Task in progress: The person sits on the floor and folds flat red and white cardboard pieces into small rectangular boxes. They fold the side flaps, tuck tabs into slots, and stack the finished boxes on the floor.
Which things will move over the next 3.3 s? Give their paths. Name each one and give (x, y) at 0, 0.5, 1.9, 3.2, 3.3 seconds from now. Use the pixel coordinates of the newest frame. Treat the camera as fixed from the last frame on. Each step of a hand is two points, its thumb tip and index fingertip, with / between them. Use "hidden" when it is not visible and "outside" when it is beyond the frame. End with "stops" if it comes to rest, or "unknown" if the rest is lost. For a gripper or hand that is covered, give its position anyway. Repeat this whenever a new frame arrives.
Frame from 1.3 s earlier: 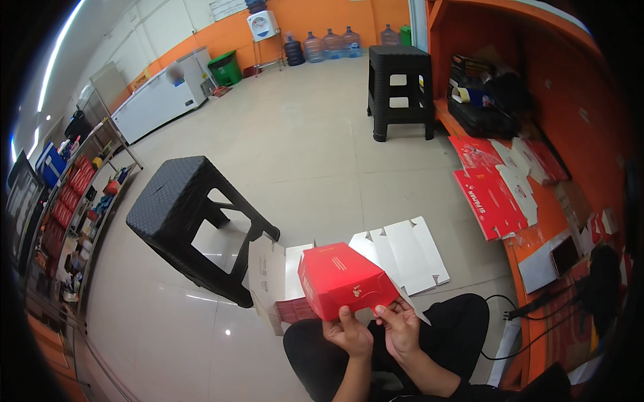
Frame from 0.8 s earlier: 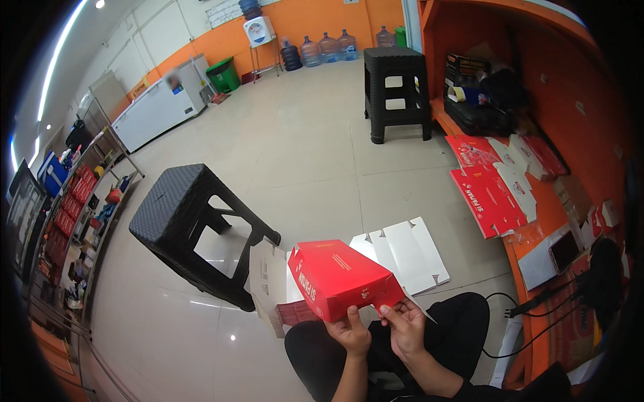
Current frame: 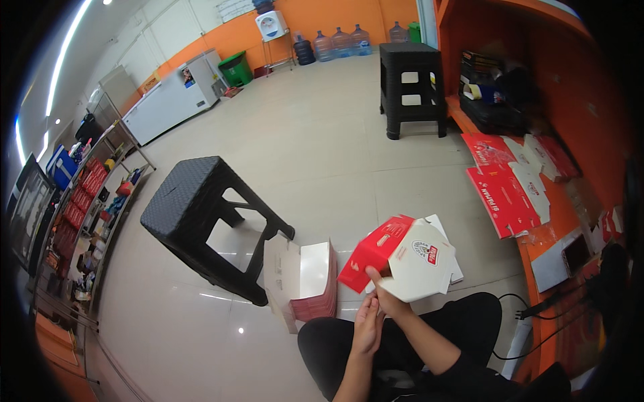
red and white folded cardboard box: (396, 258) (300, 273) stops
red and white cardboard box blank: (448, 246) (448, 246) (422, 246) (455, 269) (449, 270)
left hand: (372, 301)/(377, 288) (268, 300)/(259, 298) (428, 269)/(424, 272) (369, 242)/(394, 237) (362, 242)/(388, 235)
right hand: (365, 274)/(367, 269) (300, 303)/(300, 300) (458, 279)/(447, 271) (562, 244)/(578, 248) (565, 248)/(581, 254)

